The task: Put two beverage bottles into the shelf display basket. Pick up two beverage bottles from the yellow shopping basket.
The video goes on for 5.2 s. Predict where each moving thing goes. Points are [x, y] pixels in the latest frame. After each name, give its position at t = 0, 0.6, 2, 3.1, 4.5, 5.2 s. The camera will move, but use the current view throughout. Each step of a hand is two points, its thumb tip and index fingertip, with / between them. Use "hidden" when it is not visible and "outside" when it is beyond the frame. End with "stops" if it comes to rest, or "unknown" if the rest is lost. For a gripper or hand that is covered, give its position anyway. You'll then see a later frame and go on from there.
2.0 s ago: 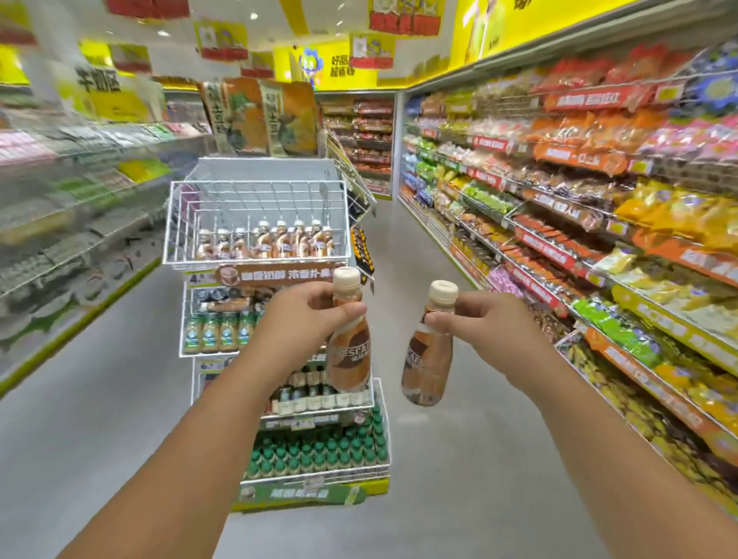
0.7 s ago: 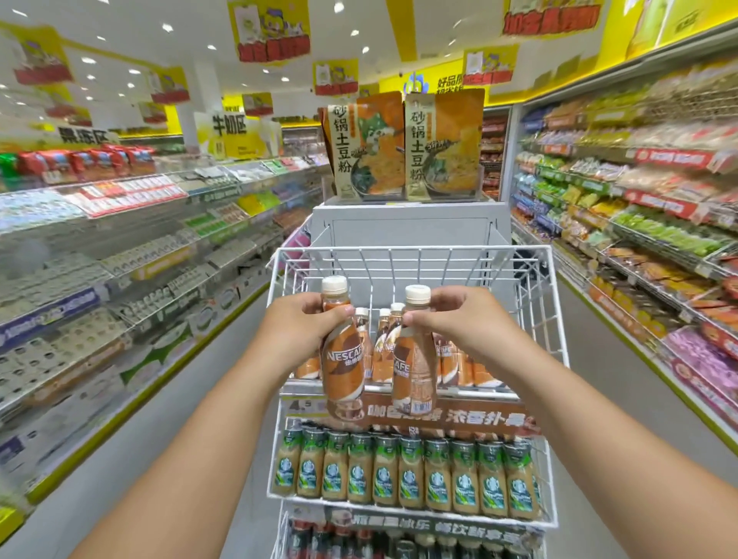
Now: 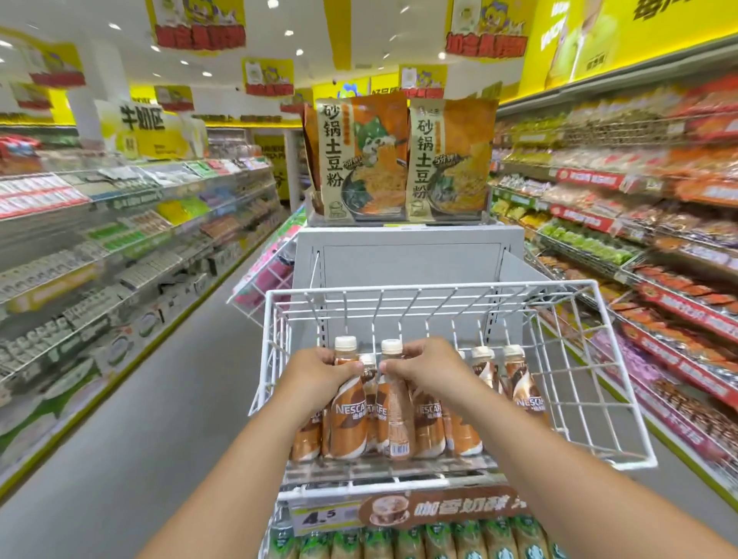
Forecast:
brown Nescafe coffee bottle: [345, 402] [353, 409] [376, 401] hidden hidden hidden
brown Nescafe coffee bottle: [394, 402] [389, 405] [409, 407] hidden hidden hidden
left hand: [367, 362]/[351, 369] [364, 370]/[342, 370] [416, 419]/[385, 371] unknown
right hand: [376, 364]/[387, 360] [372, 368]/[391, 371] [448, 433]/[449, 379] unknown

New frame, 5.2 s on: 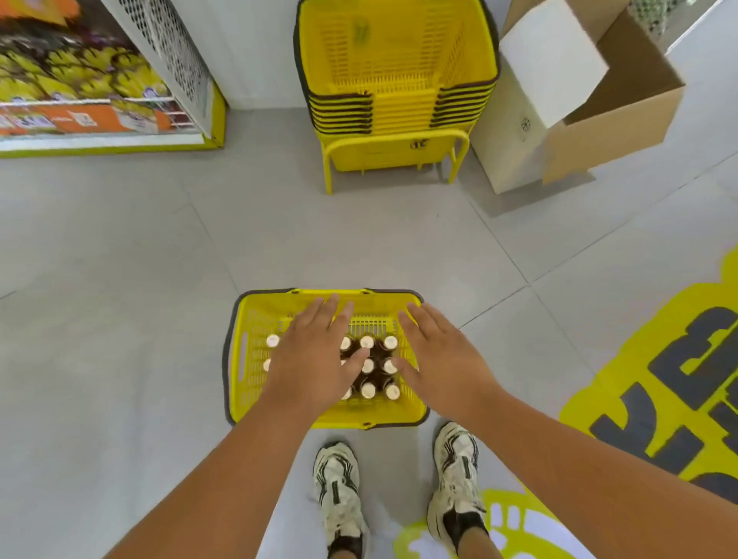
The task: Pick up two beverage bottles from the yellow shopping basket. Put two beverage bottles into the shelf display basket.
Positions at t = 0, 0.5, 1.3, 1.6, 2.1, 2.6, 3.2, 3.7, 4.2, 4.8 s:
brown Nescafe coffee bottle: [367, 345] [367, 345] [368, 338] [363, 319] [301, 219] hidden hidden hidden hidden hidden
brown Nescafe coffee bottle: [390, 345] [389, 342] [387, 337] [398, 319] [459, 221] hidden hidden hidden hidden hidden
left hand: [367, 344]/[348, 303] [374, 347]/[363, 316] [371, 344]/[371, 334] [369, 328]/[365, 308] [310, 225]/[295, 180] unknown
right hand: [395, 361]/[408, 330] [378, 348]/[381, 318] [390, 341]/[387, 335] [393, 324]/[396, 315] [445, 255]/[457, 188] unknown

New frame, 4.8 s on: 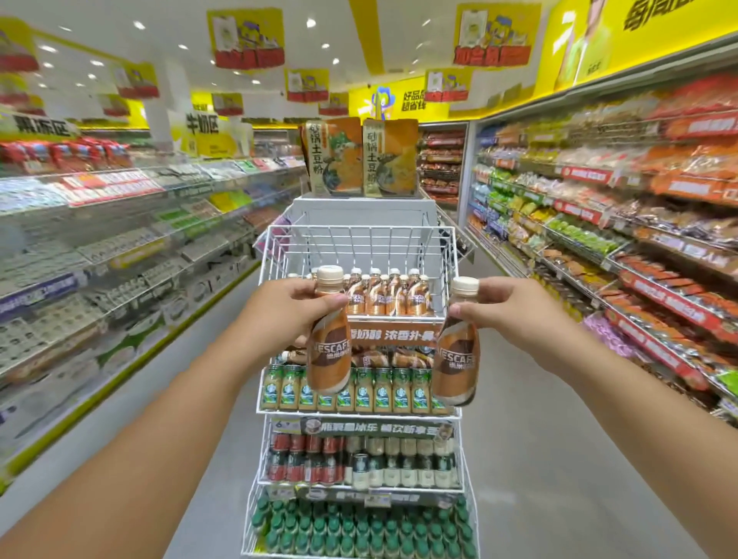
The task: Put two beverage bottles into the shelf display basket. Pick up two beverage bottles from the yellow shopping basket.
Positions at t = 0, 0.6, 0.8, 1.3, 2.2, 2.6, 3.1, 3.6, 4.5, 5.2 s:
brown Nescafe coffee bottle: [329, 334] [309, 281] [298, 280] [293, 287] [293, 306] [293, 304] [293, 302] [295, 292] [295, 292] hidden
brown Nescafe coffee bottle: [457, 346] [434, 292] [433, 288] [436, 289] [442, 306] [443, 307] [440, 305] [435, 291] [435, 291] hidden
left hand: [348, 296]/[339, 300] [322, 253]/[315, 255] [314, 253]/[305, 261] [307, 258]/[295, 265] [306, 279]/[287, 286] [303, 279]/[291, 283] [307, 277]/[290, 273] [318, 293]/[307, 275] [362, 324]/[360, 287] outside
right hand: [449, 308]/[453, 303] [420, 261]/[424, 260] [418, 259]/[423, 260] [416, 261]/[427, 265] [431, 278]/[433, 277] [434, 282]/[433, 284] [420, 275]/[434, 271] [413, 294]/[420, 275] [450, 355]/[475, 324] outside

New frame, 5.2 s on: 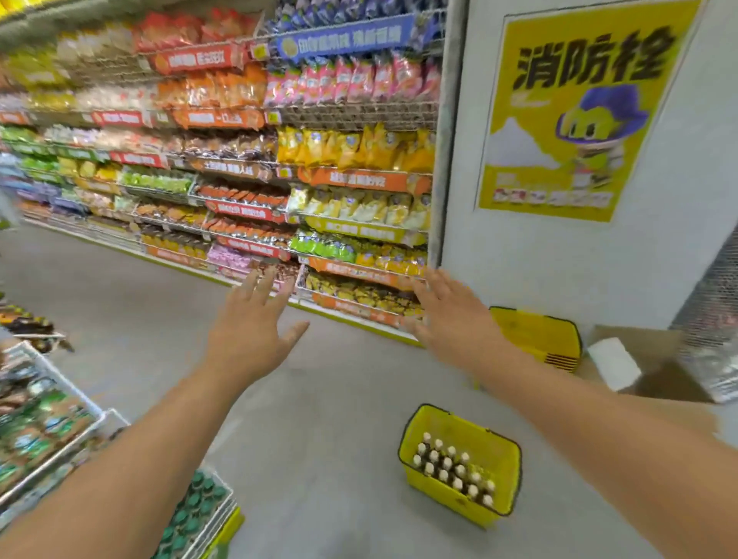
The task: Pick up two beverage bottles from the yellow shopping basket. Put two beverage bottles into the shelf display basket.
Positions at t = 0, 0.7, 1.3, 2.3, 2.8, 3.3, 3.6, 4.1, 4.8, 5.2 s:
brown Nescafe coffee bottle: [451, 455] [451, 455] [451, 455] [451, 455] [454, 454] [472, 417] [483, 361] [482, 273] [475, 195] [421, 197]
brown Nescafe coffee bottle: [464, 461] [464, 461] [464, 461] [464, 461] [466, 459] [493, 416] [515, 367] [539, 277] [551, 192] [495, 188]
left hand: [307, 316]/[288, 274] [495, 332]/[482, 309] [469, 362]/[465, 352] [457, 453]/[457, 439] [455, 454]/[458, 452] [472, 419]/[475, 412] [484, 364]/[487, 356] [482, 271]/[488, 256] [474, 179]/[476, 172] [419, 174]/[413, 162]
right hand: [401, 316]/[414, 281] [544, 347]/[552, 324] [495, 363]/[505, 350] [466, 455]/[471, 445] [465, 463]/[464, 460] [490, 420]/[493, 415] [511, 373]/[514, 366] [543, 281]/[544, 268] [549, 184]/[548, 170] [488, 174]/[481, 162]

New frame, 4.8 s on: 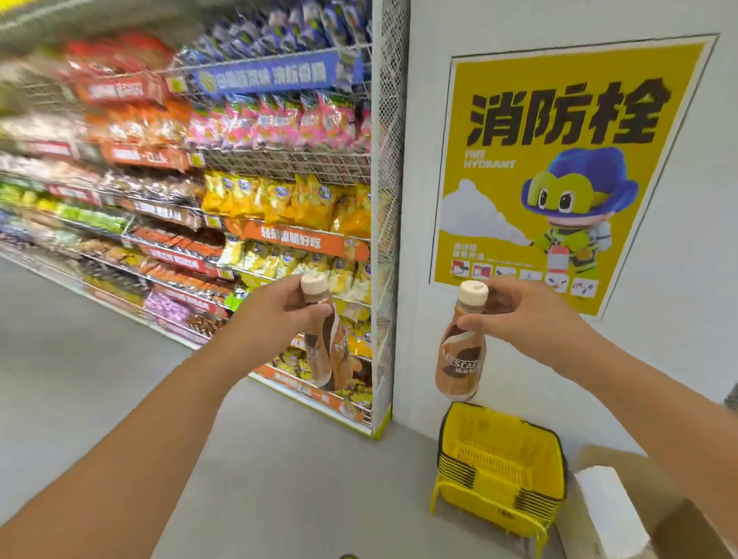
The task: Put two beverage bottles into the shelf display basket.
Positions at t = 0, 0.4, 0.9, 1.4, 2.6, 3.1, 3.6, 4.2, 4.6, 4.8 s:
brown Nescafe coffee bottle: [326, 337] [98, 408] hidden hidden hidden outside outside outside stops
brown Nescafe coffee bottle: [462, 345] [316, 363] outside hidden outside outside outside outside outside outside
left hand: [327, 308]/[331, 296] [88, 356]/[84, 323] unknown
right hand: [461, 326]/[460, 299] [301, 333]/[293, 304] outside unknown

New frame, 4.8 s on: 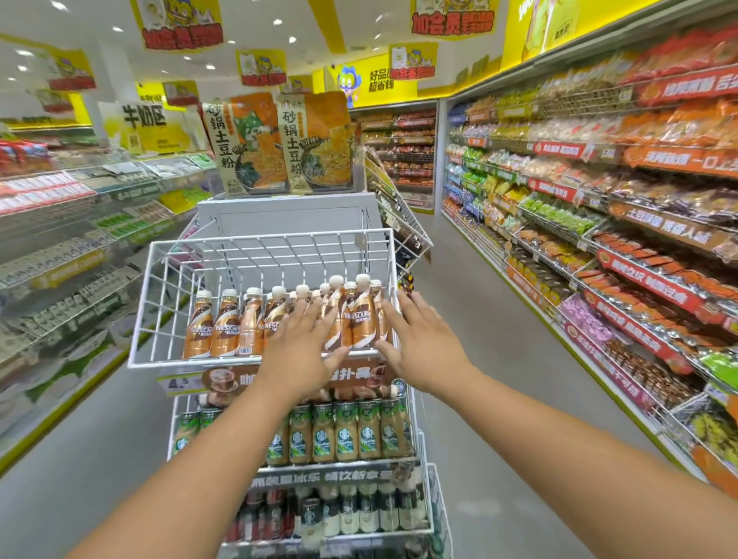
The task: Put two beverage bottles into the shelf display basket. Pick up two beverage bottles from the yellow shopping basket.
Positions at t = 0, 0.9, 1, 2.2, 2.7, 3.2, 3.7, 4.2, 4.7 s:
left hand: [346, 343]/[333, 301] outside/[687, 538] outside unknown
right hand: [379, 338]/[388, 297] outside outside unknown

